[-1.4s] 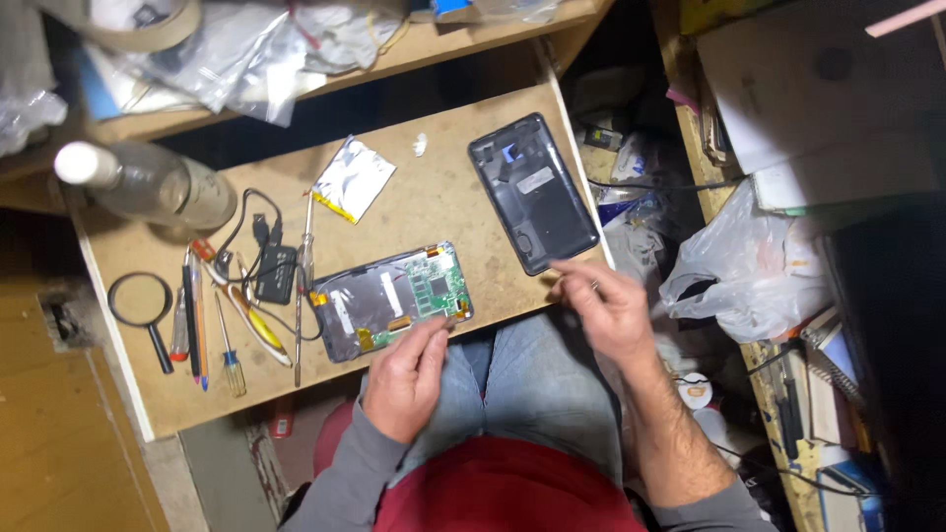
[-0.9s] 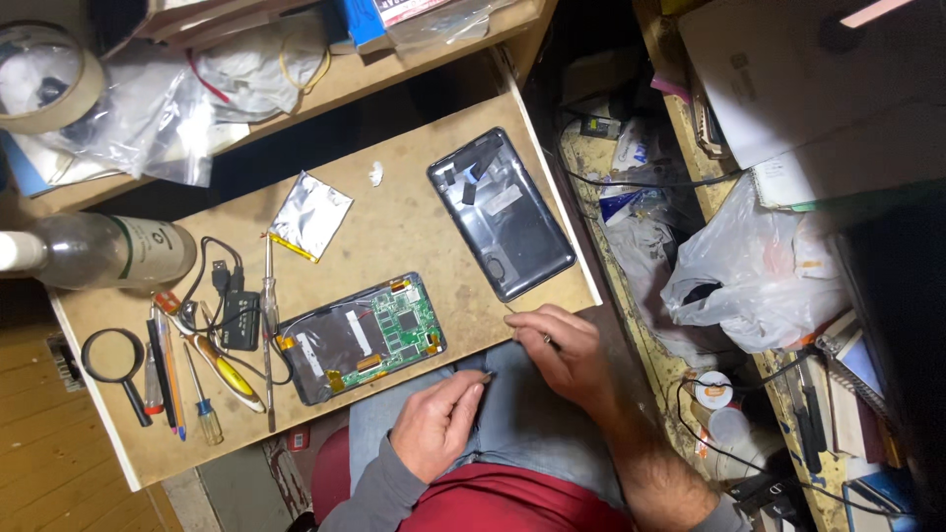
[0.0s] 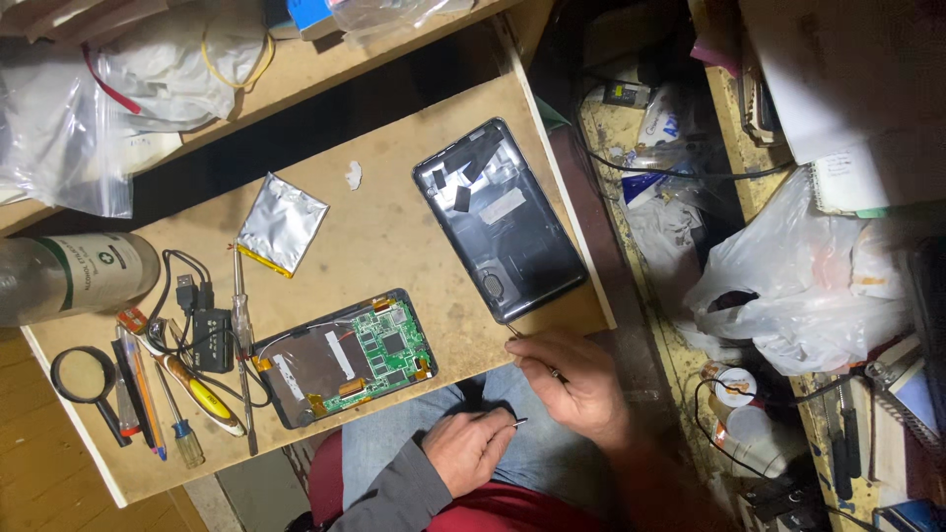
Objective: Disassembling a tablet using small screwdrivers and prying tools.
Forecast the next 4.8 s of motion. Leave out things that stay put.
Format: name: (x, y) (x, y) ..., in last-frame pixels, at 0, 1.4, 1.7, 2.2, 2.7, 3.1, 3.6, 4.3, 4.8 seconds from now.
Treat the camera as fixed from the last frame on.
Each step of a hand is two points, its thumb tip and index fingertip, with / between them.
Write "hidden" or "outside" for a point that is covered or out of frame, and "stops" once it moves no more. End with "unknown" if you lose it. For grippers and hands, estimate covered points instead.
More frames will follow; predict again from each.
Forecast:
screwdriver with translucent red handle: (517, 423) (321, 257) (328, 251) (280, 282) stops
thin metal precision screwdriver: (544, 364) (436, 348) (436, 345) (405, 355) (404, 347) (403, 348) (400, 340) hidden hidden
left hand: (514, 431)/(503, 437) (302, 265)/(305, 266) (307, 260)/(314, 263) (328, 383)/(333, 349) (399, 429)/(378, 402) (401, 430)/(374, 401) (399, 435)/(373, 404) (395, 434)/(380, 404) (391, 440)/(374, 409)
right hand: (523, 360)/(513, 347) (439, 359)/(434, 348) (438, 348)/(432, 343) (415, 364)/(410, 357) (416, 354)/(407, 345) (415, 353)/(406, 349) (414, 356)/(420, 351) (407, 349)/(421, 344) (405, 353)/(417, 342)

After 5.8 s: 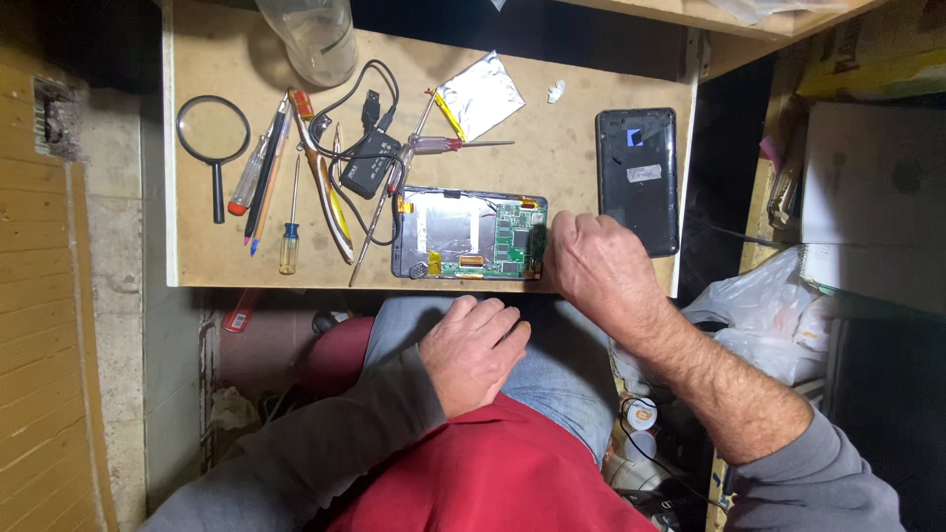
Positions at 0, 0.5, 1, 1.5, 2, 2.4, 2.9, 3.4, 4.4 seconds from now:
thin metal precision screwdriver: hidden hidden hidden (582, 233) (593, 240) (600, 248) (639, 273) (655, 284) (660, 277)
left hand: (527, 349)/(528, 326) (523, 342)/(525, 319) (529, 351)/(531, 327) (518, 331)/(529, 315) (535, 248)/(531, 244) (547, 240)/(542, 241) (585, 207)/(582, 205) (649, 196)/(644, 191) (629, 199)/(640, 194)
right hand: (556, 248)/(568, 244) (561, 248)/(573, 243) (564, 249)/(577, 244) (588, 241)/(591, 238) (591, 241)/(593, 242) (598, 250)/(600, 249) (632, 276)/(630, 270) (652, 286)/(654, 282) (655, 278)/(653, 275)

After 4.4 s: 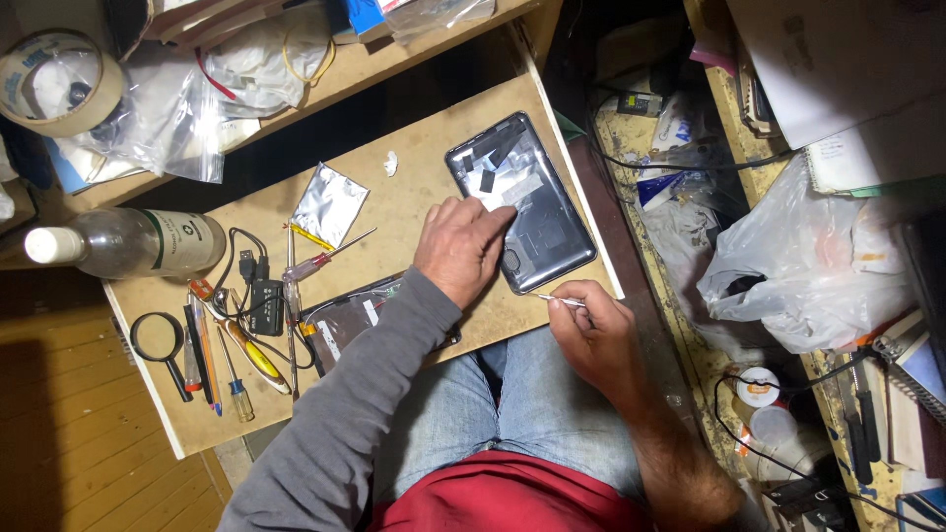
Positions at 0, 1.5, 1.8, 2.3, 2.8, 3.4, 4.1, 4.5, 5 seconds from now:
thin metal precision screwdriver: (560, 299) (560, 295) (561, 296) (553, 299) (478, 322) (489, 327) (508, 329) (491, 327) (475, 329)
left hand: (501, 228)/(512, 216) (482, 238)/(495, 225) (458, 288)/(459, 272) (393, 339)/(390, 326) (419, 362)/(419, 342) (416, 358)/(426, 339) (432, 353)/(433, 331) (426, 355)/(430, 337) (423, 345)/(418, 330)
right hand: (554, 302)/(551, 299) (556, 297)/(555, 295) (556, 298)/(556, 296) (549, 304)/(544, 299) (478, 325)/(475, 320) (485, 328)/(478, 325) (507, 335)/(505, 326) (492, 338)/(495, 323) (477, 330)/(471, 327)

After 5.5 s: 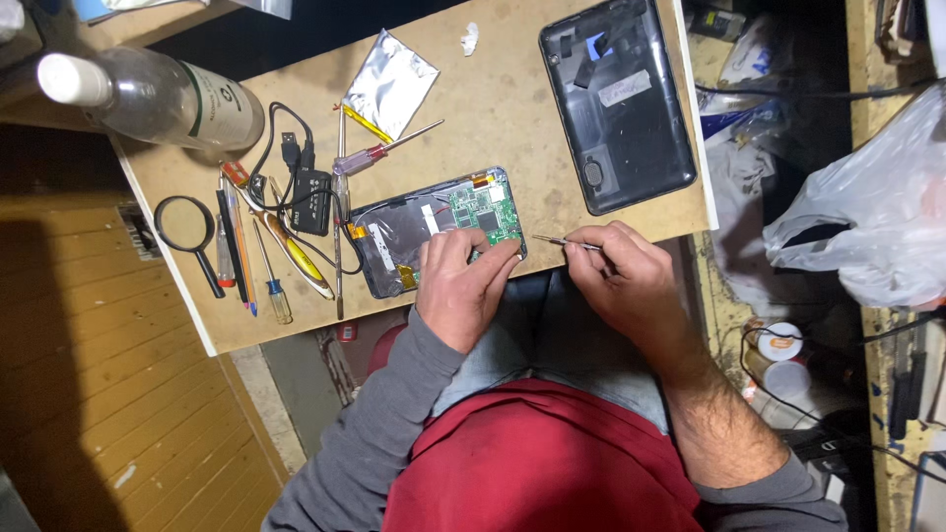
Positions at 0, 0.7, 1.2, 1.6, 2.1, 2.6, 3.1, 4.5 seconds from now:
thin metal precision screwdriver: (569, 244) (570, 229) (551, 239) (547, 244) (539, 250) (520, 250) (531, 249) hidden
left hand: (517, 256)/(517, 244) (505, 264)/(507, 255) (499, 264)/(501, 256) (495, 266)/(500, 257) (495, 266)/(500, 257) (496, 268)/(498, 260) (503, 262)/(517, 243) (514, 279)/(523, 261)
right hand: (570, 242)/(566, 239) (575, 243)/(567, 227) (541, 240)/(539, 229) (535, 243)/(534, 236) (526, 248)/(523, 242) (510, 247)/(501, 247) (514, 250)/(515, 257) (508, 258)/(517, 261)

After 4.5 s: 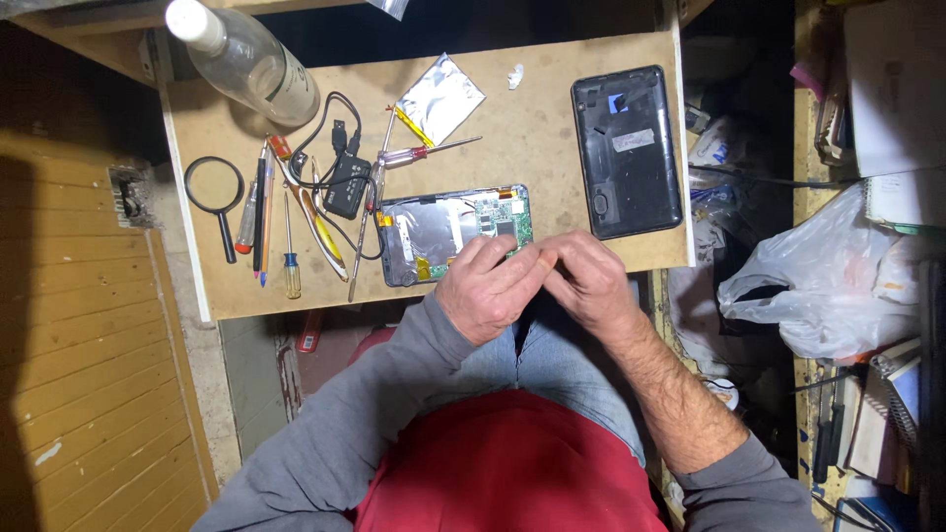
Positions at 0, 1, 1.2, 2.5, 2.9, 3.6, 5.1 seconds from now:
left hand: (543, 269)/(550, 257) (537, 268)/(542, 258) (537, 275)/(543, 267) (536, 267)/(542, 255) (536, 269)/(545, 254) (464, 245)/(478, 222) (515, 244)/(525, 244)
right hand: (530, 257)/(537, 263) (532, 253)/(530, 259) (536, 257)/(533, 256) (527, 255)/(527, 248) (533, 257)/(533, 254) (553, 249)/(552, 244) (556, 248)/(554, 245)

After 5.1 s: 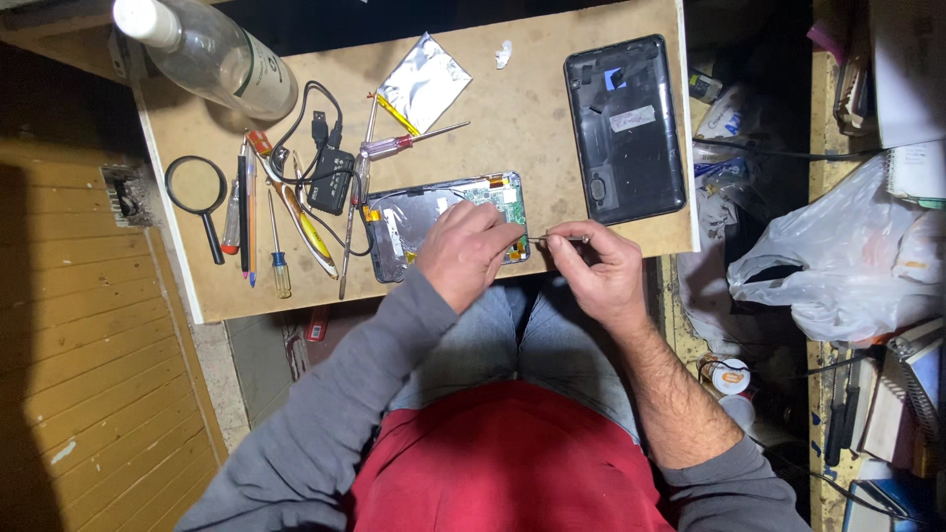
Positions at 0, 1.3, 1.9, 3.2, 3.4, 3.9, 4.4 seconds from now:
thin metal precision screwdriver: (559, 238) (606, 229) (642, 236) (641, 237) (636, 237) (639, 239) (676, 170)
left hand: (509, 234)/(520, 235) (528, 241)/(519, 230) (640, 150)/(632, 141) (635, 136)/(633, 136) (628, 234)/(624, 238) (640, 387)/(637, 394) (622, 418)/(616, 413)
right hand: (552, 238)/(549, 235) (607, 227)/(602, 217) (637, 236)/(632, 228) (638, 238)/(631, 229) (637, 238)/(628, 235) (631, 240)/(623, 237) (682, 182)/(692, 168)

